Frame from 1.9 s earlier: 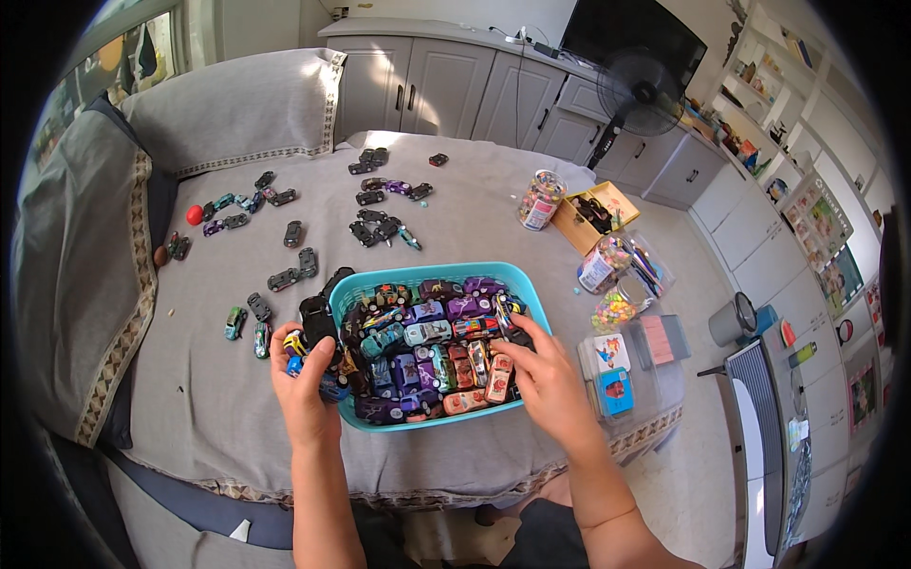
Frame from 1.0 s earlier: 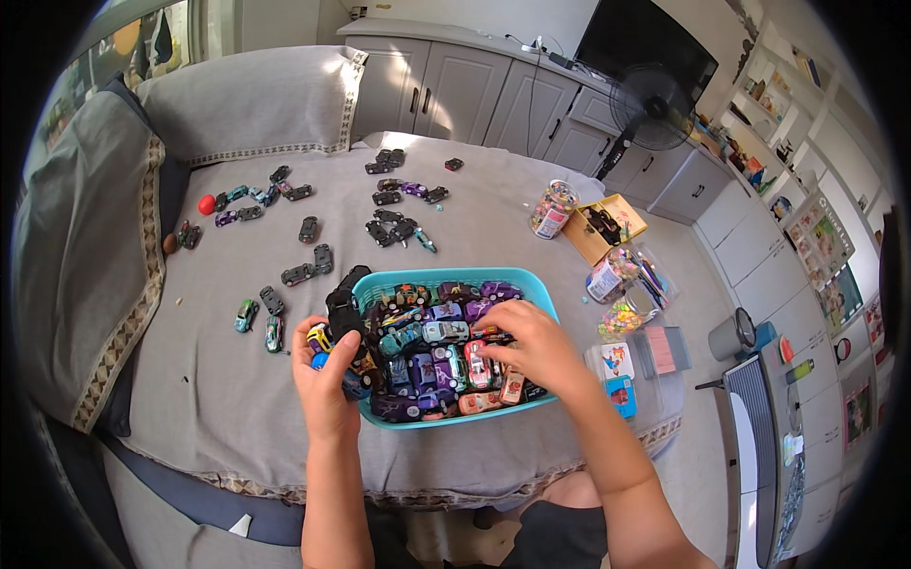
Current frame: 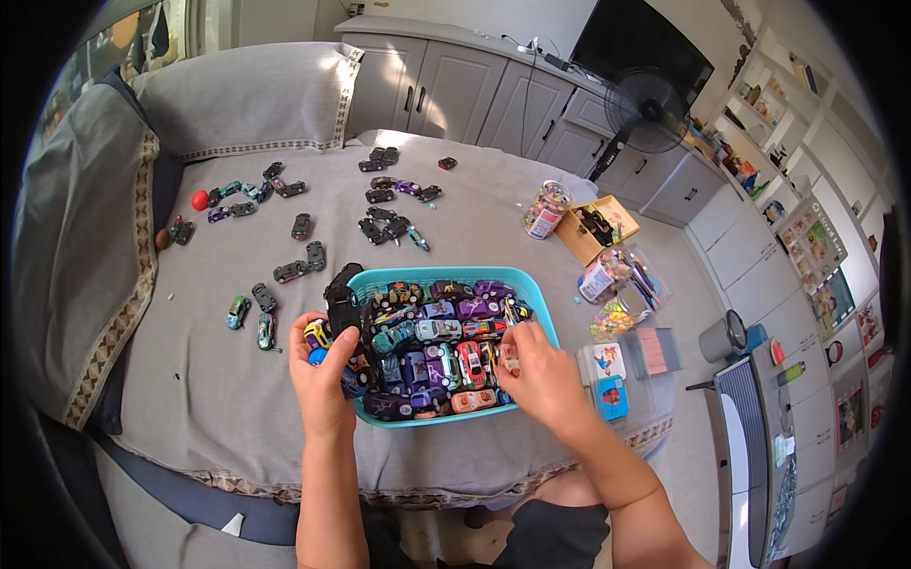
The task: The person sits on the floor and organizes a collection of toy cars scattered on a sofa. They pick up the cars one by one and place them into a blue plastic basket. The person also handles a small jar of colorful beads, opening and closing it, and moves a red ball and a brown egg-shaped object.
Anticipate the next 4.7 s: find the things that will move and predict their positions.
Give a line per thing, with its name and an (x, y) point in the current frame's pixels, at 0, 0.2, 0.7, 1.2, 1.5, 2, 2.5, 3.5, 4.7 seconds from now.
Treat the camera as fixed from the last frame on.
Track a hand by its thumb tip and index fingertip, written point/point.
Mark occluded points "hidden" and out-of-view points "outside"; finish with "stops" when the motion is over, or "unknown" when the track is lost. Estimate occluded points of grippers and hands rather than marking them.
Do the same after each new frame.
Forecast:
yellow and purple toy car: (317, 334) (321, 335) (390, 350) (356, 340) (356, 340) (356, 340) (356, 339) (344, 334) (342, 346)
bright blue toy car: (320, 356) (322, 356) (386, 373) (354, 363) (354, 363) (353, 363) (353, 362) (344, 359) (413, 374)
brown and tan toy car: (343, 317) (347, 317) (423, 342) (436, 352) (434, 356) (432, 354) (432, 363) stops
left hand: (352, 331)/(323, 314) (353, 331)/(326, 313) (429, 358)/(402, 332) (386, 332)/(370, 322) (386, 332)/(369, 323) (385, 332)/(368, 322) (385, 332)/(370, 323) (368, 326)/(347, 315) (322, 329)/(333, 304)
right hand: (497, 368)/(512, 343) (498, 359)/(512, 345) (436, 334)/(429, 301) (463, 364)/(456, 344) (453, 395)/(438, 375) (446, 386)/(443, 373) (444, 349)/(432, 324) (383, 401)/(385, 362) (408, 362)/(409, 343)

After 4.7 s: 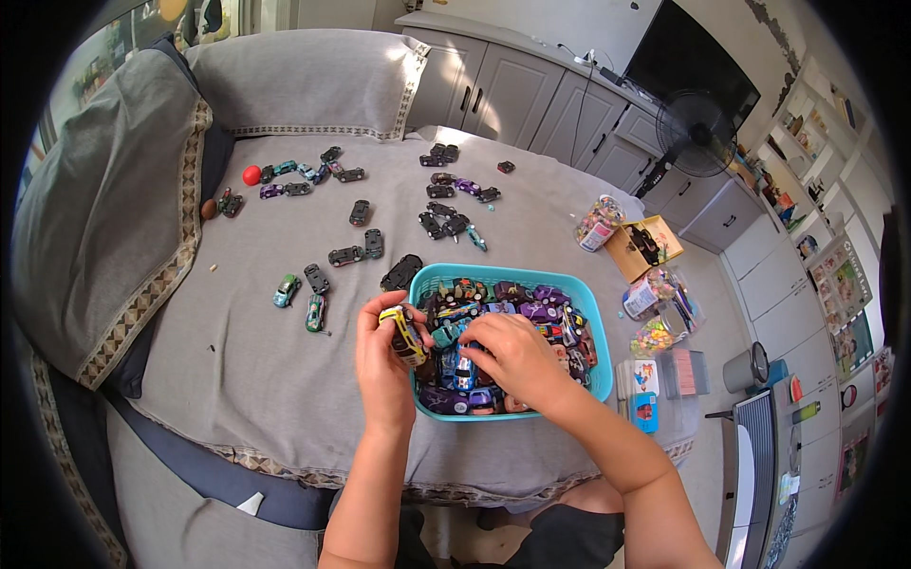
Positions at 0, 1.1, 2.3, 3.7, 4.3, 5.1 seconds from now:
yellow and purple toy car: (404, 336) hidden (450, 370) stops
large purple toy car with white markings: (346, 256) (346, 256) (346, 256) (352, 261) (314, 295) (486, 342)
dark green toy car: (316, 279) (316, 279) (316, 279) hidden hidden (527, 348)
left hand: (389, 317)/(400, 293) (432, 345)/(431, 320) (396, 335)/(405, 314) (345, 270)/(341, 254) (320, 308)/(303, 298) (533, 371)/(521, 354)
right hand: (464, 358)/(468, 339) (454, 382)/(446, 337) (451, 391)/(440, 349) (537, 382)/(536, 367) (537, 385)/(535, 372) (522, 409)/(562, 348)

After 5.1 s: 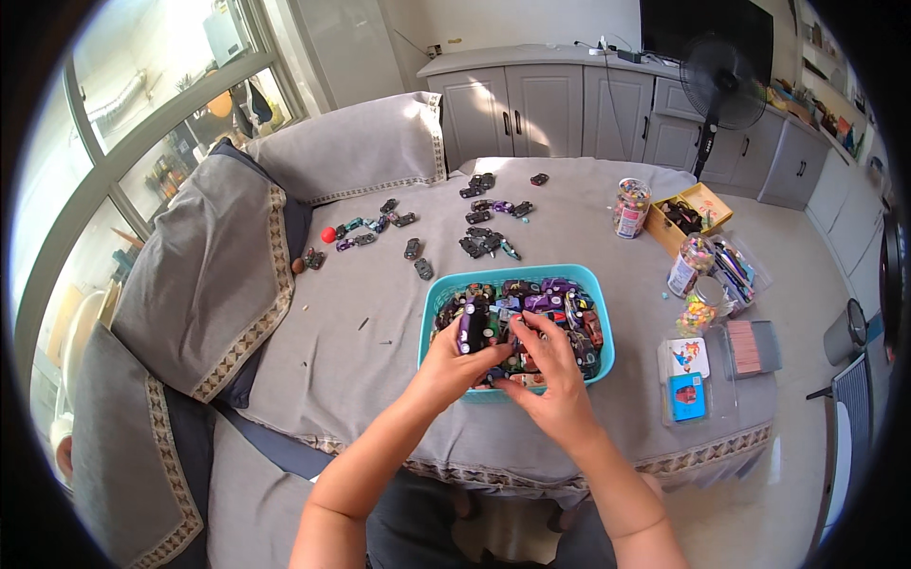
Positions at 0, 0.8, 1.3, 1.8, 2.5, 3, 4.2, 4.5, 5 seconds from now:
large purple toy car with white markings: (471, 327) (409, 337) (410, 346) (478, 367) (521, 378) (525, 380) hidden hidden (523, 379)
green and white toy race car: hidden (422, 328) (424, 336) hidden hidden (446, 331) (453, 379) stops
light green toy car: hidden hidden hidden hidden hidden hidden (406, 362) (410, 360) (446, 310)
dark green toy car: (495, 327) (519, 341) (516, 346) stops
left hand: (508, 347)/(501, 335) (446, 334)/(434, 341) (445, 347)/(435, 343) (471, 377)/(471, 343) (466, 361)/(457, 337) (452, 345)/(436, 339) (393, 327)/(410, 337) (403, 338)/(418, 325) (397, 325)/(401, 310)
right hand: (502, 381)/(515, 322) (517, 354)/(524, 332) (525, 371)/(525, 341) (493, 374)/(501, 333) (538, 383)/(541, 370) (540, 370)/(539, 359) (473, 379)/(465, 374) (461, 379)/(456, 358) (471, 312)/(471, 294)

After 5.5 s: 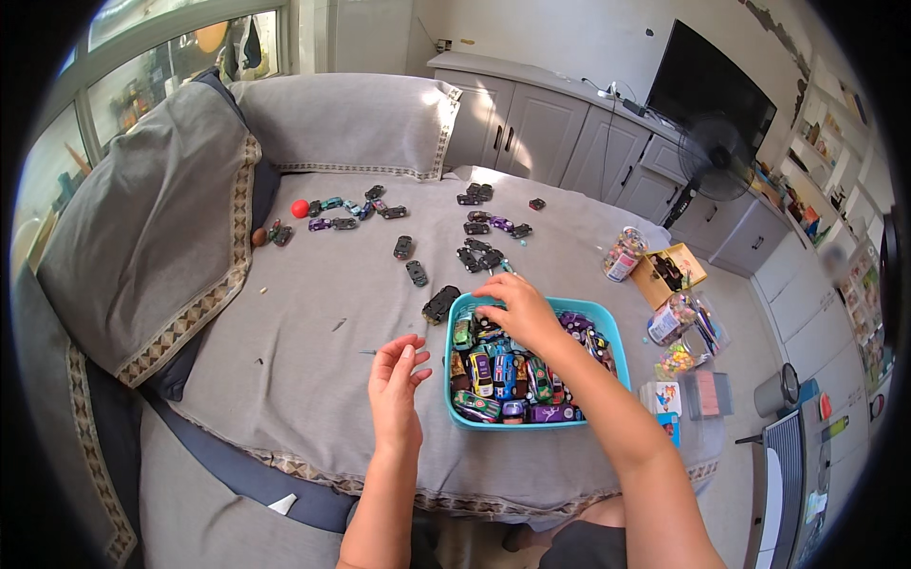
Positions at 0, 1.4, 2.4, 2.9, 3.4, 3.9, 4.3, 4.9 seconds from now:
white toy police car: hidden (466, 256) (548, 316) (492, 320) (486, 324) stops
glossy purple toy car: hidden hidden hidden hidden (527, 313) (520, 322) (506, 341) hidden
teal toy car: (508, 267) hidden hidden hidden hidden hidden hidden (529, 338)
left hand: (408, 346)/(411, 337) (405, 339)/(402, 335) (424, 335)/(423, 331) (428, 336)/(427, 331) (429, 337)/(429, 331) (430, 337)/(431, 330) (431, 336)/(432, 331) (506, 354)/(527, 319)
right hand: (478, 310)/(477, 296) (461, 280)/(475, 247) (563, 321)/(560, 317) (494, 312)/(499, 314) (515, 288)/(514, 282) (521, 326)/(521, 310) (510, 353)/(509, 334) (525, 323)/(519, 301)

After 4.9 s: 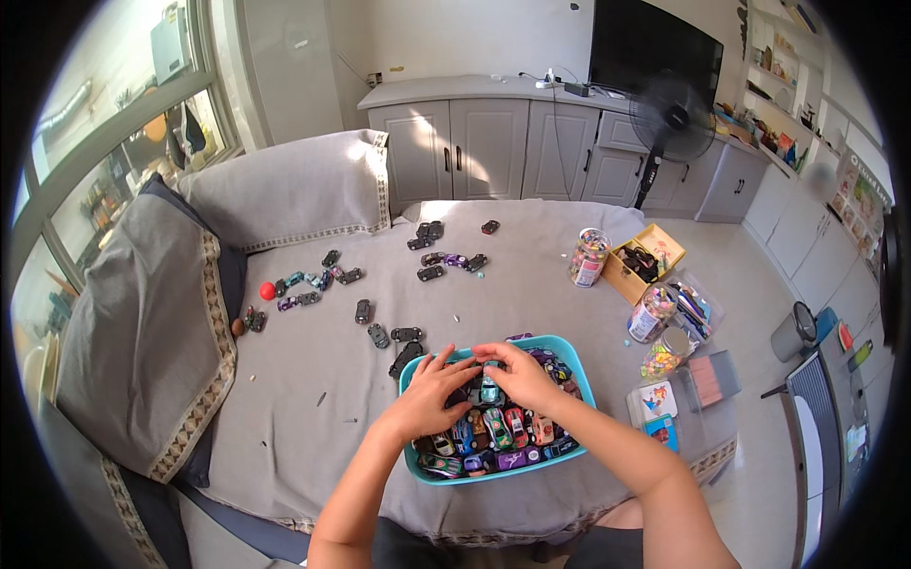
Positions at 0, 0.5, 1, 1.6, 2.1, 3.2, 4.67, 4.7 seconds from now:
teal toy car: (490, 384) (502, 393) (513, 363) (489, 373) stops
white and green toy car: (406, 334) (406, 334) (406, 334) (406, 334) (406, 334) (450, 312) (524, 425) (523, 424)
peach toy car with red markings: (363, 312) (363, 312) (363, 312) (363, 312) (363, 312) (363, 339) (463, 406) (464, 406)
dark teal toy car with grey underside: (377, 336) (377, 336) (377, 336) (377, 336) (377, 336) (377, 363) hidden hidden
left hand: (468, 405)/(482, 368) (467, 402)/(461, 362) (466, 406)/(469, 388) (469, 400)/(471, 376) (386, 355)/(382, 337) (372, 345)/(373, 339) (471, 411)/(457, 394) (471, 412)/(457, 396)
right hand: (484, 369)/(474, 349) (499, 412)/(490, 374) (518, 377)/(515, 354) (487, 388)/(483, 376) (502, 349)/(497, 339) (458, 321)/(450, 306) (532, 438)/(531, 424) (533, 438)/(532, 424)

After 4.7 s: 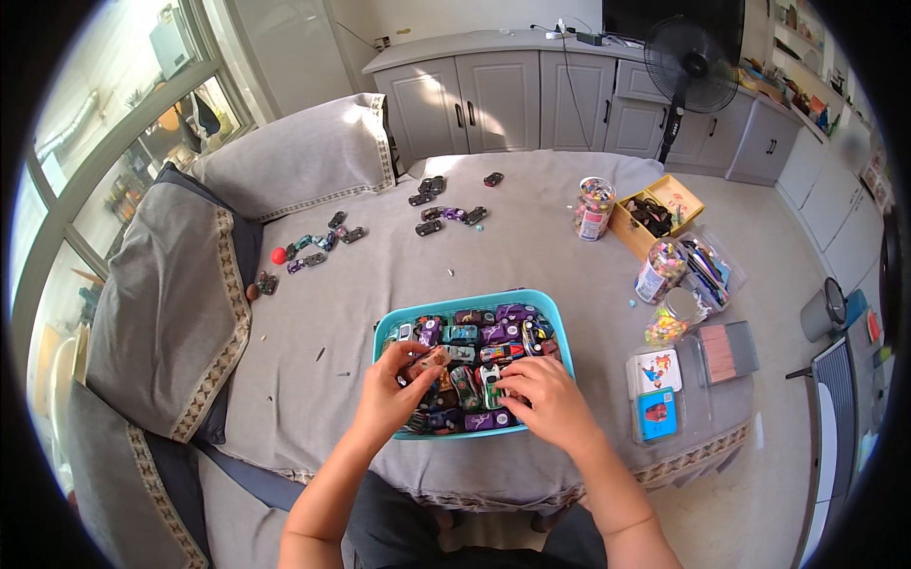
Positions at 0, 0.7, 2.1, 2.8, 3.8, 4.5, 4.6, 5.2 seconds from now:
peach toy car with red markings: (426, 361) (496, 377) (514, 389) stops
left hand: (438, 368)/(426, 351) (489, 391)/(485, 365) (545, 343)/(533, 336) (506, 357)/(506, 332) (389, 422)/(382, 407) (408, 376)/(373, 339) (410, 392)/(370, 351) (426, 395)/(382, 360)
right hand: (505, 401)/(504, 385) (509, 388)/(510, 358) (535, 365)/(539, 347) (569, 343)/(567, 326) (525, 385)/(527, 362) (537, 360)/(565, 316) (536, 374)/(566, 326) (545, 376)/(581, 330)

